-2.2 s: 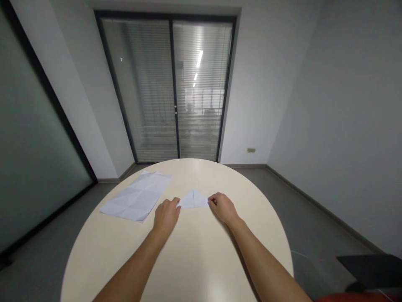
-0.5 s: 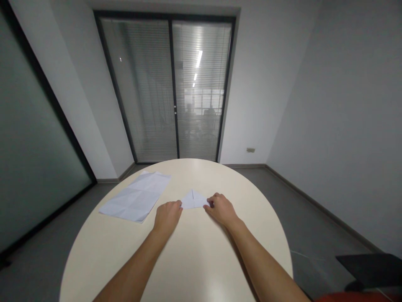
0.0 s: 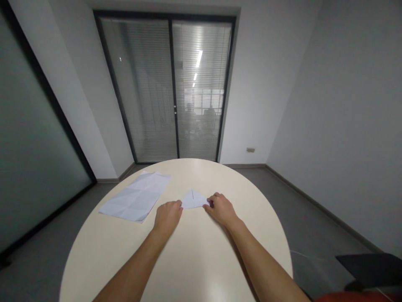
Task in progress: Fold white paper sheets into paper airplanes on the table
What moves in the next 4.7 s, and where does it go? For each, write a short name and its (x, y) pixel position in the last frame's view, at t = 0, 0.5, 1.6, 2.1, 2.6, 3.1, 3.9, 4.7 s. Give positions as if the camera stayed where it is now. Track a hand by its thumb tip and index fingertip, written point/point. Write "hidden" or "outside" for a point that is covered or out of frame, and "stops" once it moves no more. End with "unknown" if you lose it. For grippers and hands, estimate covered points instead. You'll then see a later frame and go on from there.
left hand: (180, 208)/(180, 209) (181, 209)/(180, 208) (182, 205)/(180, 208) (182, 205)/(180, 207) (180, 204)/(180, 206) (182, 203)/(183, 198) (183, 205)/(182, 192) (181, 205)/(185, 200)
right hand: (205, 205)/(210, 208) (205, 203)/(208, 206) (209, 204)/(207, 202) (213, 201)/(205, 197) (213, 199)/(207, 194) (213, 193)/(207, 188) (202, 198)/(198, 193) (195, 209)/(190, 206)

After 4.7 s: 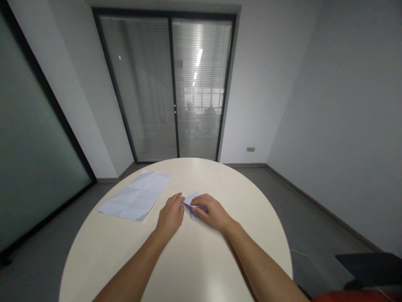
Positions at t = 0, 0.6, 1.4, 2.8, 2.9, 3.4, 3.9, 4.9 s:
small folded white paper: (192, 204) (195, 204) (194, 209) (197, 214) (197, 214) (195, 210) stops
left hand: (180, 205)/(185, 199) (183, 209)/(190, 205) (189, 212)/(191, 208) (190, 217)/(198, 209) (191, 217)/(198, 209) (189, 213)/(193, 205) (187, 212)/(195, 209) (193, 219)/(195, 210)
right hand: (194, 209)/(190, 205) (193, 218)/(190, 214) (195, 219)/(192, 203) (193, 227)/(193, 201) (193, 226)/(194, 200) (196, 216)/(194, 200) (197, 212)/(196, 201) (203, 208)/(198, 207)

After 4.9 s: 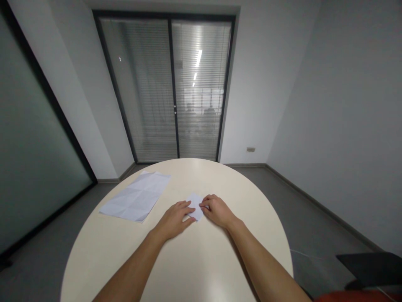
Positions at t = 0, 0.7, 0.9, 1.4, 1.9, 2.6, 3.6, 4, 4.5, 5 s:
small folded white paper: (195, 208) (195, 207) (195, 207) (195, 208) (195, 210) (195, 213) (194, 214) stops
left hand: (194, 219)/(195, 210) (193, 214)/(196, 211) (192, 212)/(195, 211) (188, 208)/(191, 211) (186, 206)/(188, 208) (186, 205)/(188, 206) (183, 209)/(188, 203) (186, 210)/(192, 206) (188, 211)/(193, 207) (188, 213)/(192, 207)
right hand: (203, 208)/(199, 207) (198, 218)/(198, 213) (199, 217)/(198, 213) (201, 209)/(200, 211) (203, 205)/(198, 205) (203, 206)/(198, 201) (206, 208)/(197, 203) (198, 213)/(192, 207) (201, 209)/(196, 210) (199, 213)/(195, 212)

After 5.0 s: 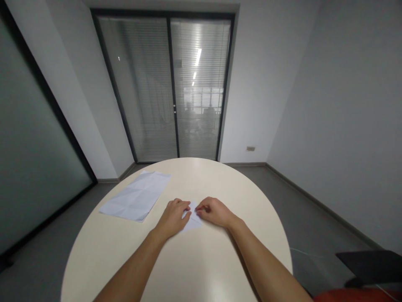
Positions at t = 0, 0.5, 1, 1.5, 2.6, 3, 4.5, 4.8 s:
small folded white paper: (193, 216) (194, 216) (193, 214) (192, 214) (193, 202) (194, 201) (195, 205) (195, 208)
left hand: (188, 212)/(192, 206) (191, 215)/(193, 209) (192, 215)/(193, 211) (196, 223)/(192, 213) (188, 208)/(192, 209) (186, 202)/(189, 202) (181, 200)/(183, 198) (182, 203)/(183, 203)
right hand: (200, 212)/(195, 211) (199, 212)/(194, 199) (202, 210)/(195, 197) (202, 210)/(194, 201) (202, 208)/(197, 206) (202, 201)/(200, 201) (206, 198)/(203, 193) (206, 202)/(202, 198)

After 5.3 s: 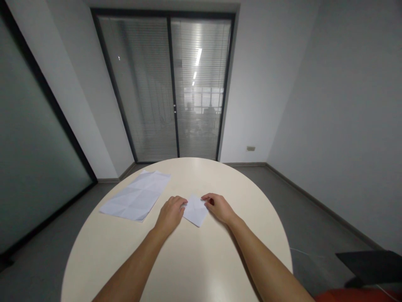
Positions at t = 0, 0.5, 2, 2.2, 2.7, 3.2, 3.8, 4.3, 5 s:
small folded white paper: (195, 211) (196, 210) (194, 206) (194, 205) stops
left hand: (183, 208)/(188, 205) (191, 219)/(194, 215) (190, 218)/(192, 210) (191, 215)/(191, 210) (190, 209)/(190, 212) (188, 206)/(187, 212) (186, 206)/(188, 207) (185, 207)/(189, 205) (184, 208)/(188, 199)
right hand: (206, 204)/(201, 199) (207, 204)/(199, 204) (204, 208)/(199, 208) (204, 207)/(200, 208) (204, 205)/(200, 208) (203, 203)/(201, 206) (204, 203)/(201, 204) stops

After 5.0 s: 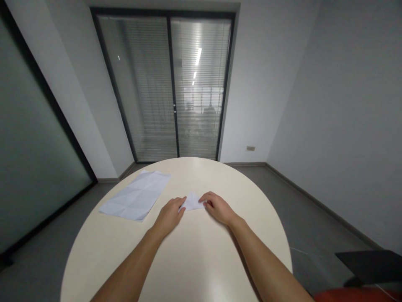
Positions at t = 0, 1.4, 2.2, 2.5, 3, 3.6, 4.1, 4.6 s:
left hand: (183, 208)/(188, 199) (186, 214)/(194, 206) (189, 217)/(194, 208) (190, 216)/(193, 206) (189, 215)/(192, 204) stops
right hand: (207, 204)/(199, 203) (199, 212)/(195, 210) (197, 214)/(192, 207) (199, 212)/(195, 208) (204, 207)/(201, 206) (200, 214)/(196, 213) (201, 209)/(198, 205) (198, 208)/(197, 206)

